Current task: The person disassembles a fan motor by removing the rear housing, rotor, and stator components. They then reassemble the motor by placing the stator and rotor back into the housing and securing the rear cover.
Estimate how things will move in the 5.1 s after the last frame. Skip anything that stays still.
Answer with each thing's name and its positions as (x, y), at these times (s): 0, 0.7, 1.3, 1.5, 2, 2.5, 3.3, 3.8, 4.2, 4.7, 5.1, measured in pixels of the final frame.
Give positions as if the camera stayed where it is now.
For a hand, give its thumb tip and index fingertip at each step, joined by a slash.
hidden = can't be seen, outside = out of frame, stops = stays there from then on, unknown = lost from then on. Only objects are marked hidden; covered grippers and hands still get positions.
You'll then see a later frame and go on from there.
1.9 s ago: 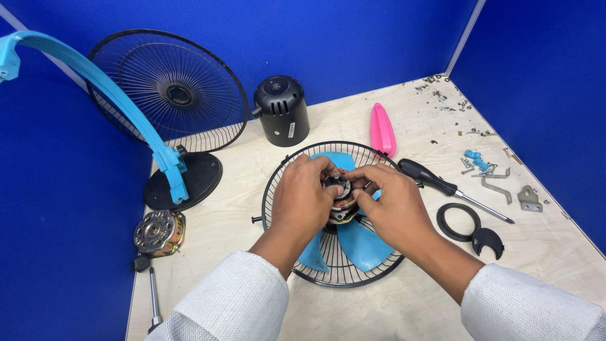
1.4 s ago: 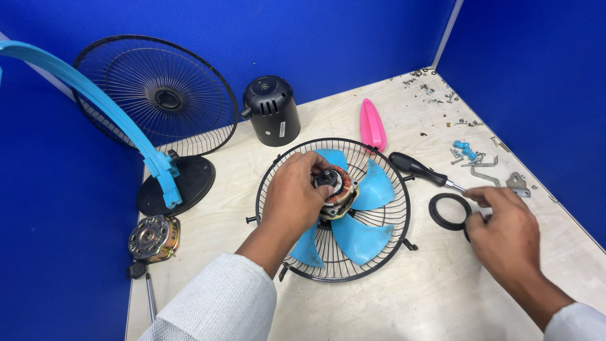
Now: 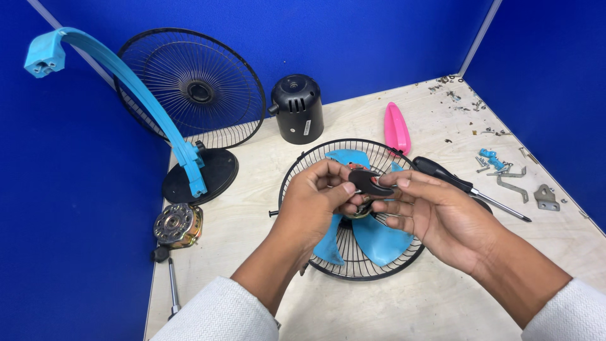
black crescent-shaped plastic piece: (369, 183) (371, 177) (360, 171) (359, 171) (356, 203) (377, 252) (374, 250) (513, 199) (560, 229) stops
black plastic ring: (477, 210) (477, 210) (477, 210) (477, 210) (477, 210) (477, 210) (477, 210) (477, 210) (478, 215) (507, 188) (455, 181)
left hand: (352, 182)/(357, 179) (355, 177)/(358, 169) (344, 180)/(344, 168) (345, 182)/(346, 173) (331, 188)/(338, 186) (314, 223)/(326, 221) (376, 266)/(358, 227) (372, 257)/(359, 231) (366, 226)/(360, 211) (374, 203)/(340, 162) (367, 187)/(344, 152)
right hand: (400, 182)/(384, 181) (391, 171)/(390, 160) (393, 174)/(383, 168) (388, 177)/(381, 172) (383, 190)/(375, 183) (438, 221)/(429, 218) (384, 254)/(378, 233) (489, 204)/(498, 200) (490, 234)/(502, 224) (528, 182)/(507, 189) (463, 163)/(439, 177)

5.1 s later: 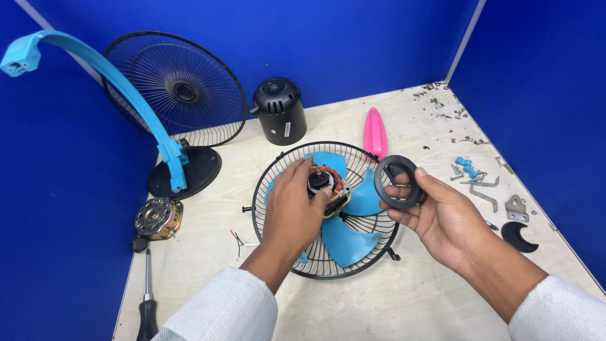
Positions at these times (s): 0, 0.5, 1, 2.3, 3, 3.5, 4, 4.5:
black plastic ring: (399, 183) (310, 174) (315, 180) (311, 182) (312, 179) (313, 173) stops
left hand: (329, 187)/(309, 152) (300, 173)/(299, 177) (303, 176)/(301, 183) (311, 181)/(307, 166) (299, 180)/(303, 169) (331, 204)/(304, 158) (329, 203)/(303, 161) (328, 196)/(305, 160)
right hand: (420, 168)/(398, 180) (336, 166)/(334, 162) (347, 178)/(342, 172) (339, 187)/(337, 171) (336, 198)/(337, 169) (337, 218)/(345, 168) (337, 211)/(343, 172) (337, 204)/(341, 169)

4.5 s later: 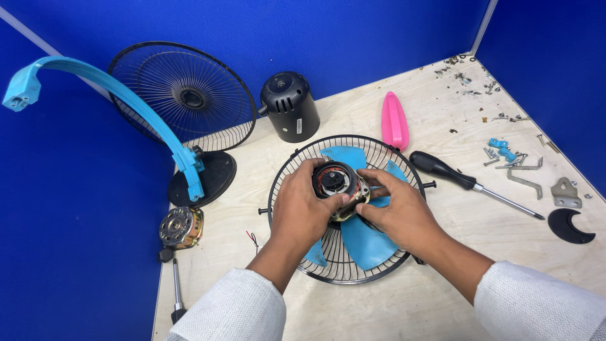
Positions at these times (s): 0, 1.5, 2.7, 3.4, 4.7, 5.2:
black plastic ring: (334, 182) (352, 164) (333, 190) (328, 196) (385, 175) (348, 179)
brass-colored metal motor cover: (181, 228) (181, 228) (195, 233) (247, 189) (332, 188) (330, 193)
left hand: (347, 203)/(320, 166) (299, 221)/(287, 194) (215, 241)/(180, 232) (268, 209)/(214, 170) (355, 221)/(311, 156) (348, 220)/(316, 165)
right hand: (358, 210)/(359, 171) (347, 187)/(359, 141) (332, 217)/(343, 170) (328, 224)/(337, 174) (414, 147)/(384, 181) (363, 163)/(347, 185)

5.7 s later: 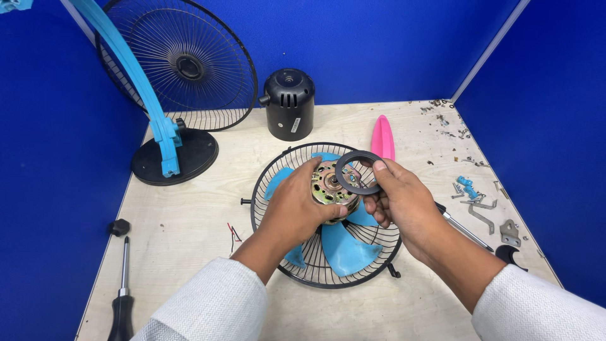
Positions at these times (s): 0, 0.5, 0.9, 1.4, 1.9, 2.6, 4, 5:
black plastic ring: (360, 172) (372, 164) (352, 182) (324, 186) (349, 149) hidden hidden hidden
brass-colored metal motor cover: (334, 185) (300, 148) (280, 148) (289, 165) (266, 148) (334, 169) (334, 185) (332, 186)
left hand: (348, 215)/(319, 159) (312, 160)/(277, 136) (290, 155)/(257, 142) (300, 170)/(270, 159) (272, 155)/(241, 148) (345, 195)/(309, 142) (345, 213)/(312, 166) (322, 214)/(307, 173)
right hand: (379, 162)/(359, 178) (391, 158)/(364, 167) (370, 149)/(358, 157) (336, 192)/(349, 188) (363, 163)/(372, 156) (366, 193)/(375, 167) (350, 199)/(357, 169) (334, 215)/(351, 161)

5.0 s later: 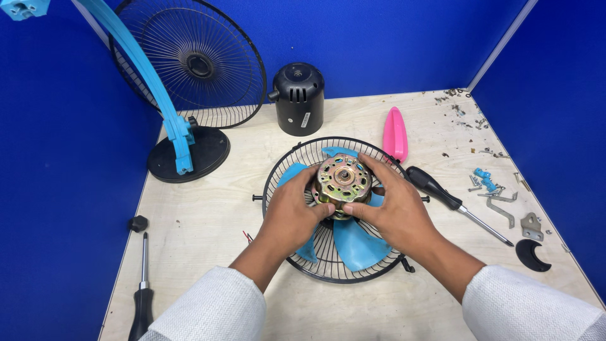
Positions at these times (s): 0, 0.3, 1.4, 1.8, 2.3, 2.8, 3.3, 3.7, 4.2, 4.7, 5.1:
left hand: (334, 209)/(318, 167) (331, 209)/(316, 173) (363, 200)/(316, 154) (342, 201)/(329, 144) (353, 209)/(334, 144) (355, 207)/(334, 142) (351, 209)/(333, 144) (355, 212)/(337, 140) (346, 217)/(334, 140) (336, 212)/(334, 138) (334, 209)/(333, 137)
right hand: (346, 210)/(362, 155) (351, 216)/(372, 149) (374, 209)/(375, 184) (375, 216)/(372, 192) (368, 198)/(372, 173) (370, 192)/(368, 180) (374, 181)/(369, 182) (374, 183)/(371, 186) (381, 196)/(371, 178) (378, 197)/(370, 180) (378, 205)/(370, 181)

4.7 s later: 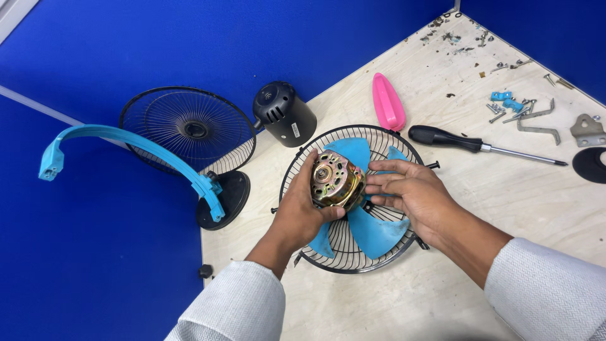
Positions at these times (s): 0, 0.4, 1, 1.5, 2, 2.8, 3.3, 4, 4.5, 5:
black plastic ring: hidden hidden hidden (336, 183) (384, 130) (498, 173) (501, 176) (476, 153) (409, 138) (332, 122)
brass-colored metal motor cover: (336, 180) (335, 179) (338, 178) (278, 161) (294, 173) (343, 179) (342, 177) (340, 170) (309, 120) (305, 126)
left hand: (345, 217)/(315, 150) (343, 215)/(314, 149) (351, 202)/(315, 151) (299, 177)/(256, 147) (315, 196)/(268, 157) (362, 210)/(317, 158) (361, 208)/(315, 159) (359, 197)/(312, 151) (311, 141)/(311, 124) (296, 140)/(334, 128)
right hand: (382, 184)/(371, 169) (384, 192)/(371, 171) (390, 197)/(381, 179) (335, 203)/(340, 150) (377, 144)/(393, 110) (484, 187)/(522, 155) (487, 192)/(528, 161) (500, 148)/(470, 149) (438, 132)/(394, 146) (331, 143)/(341, 102)

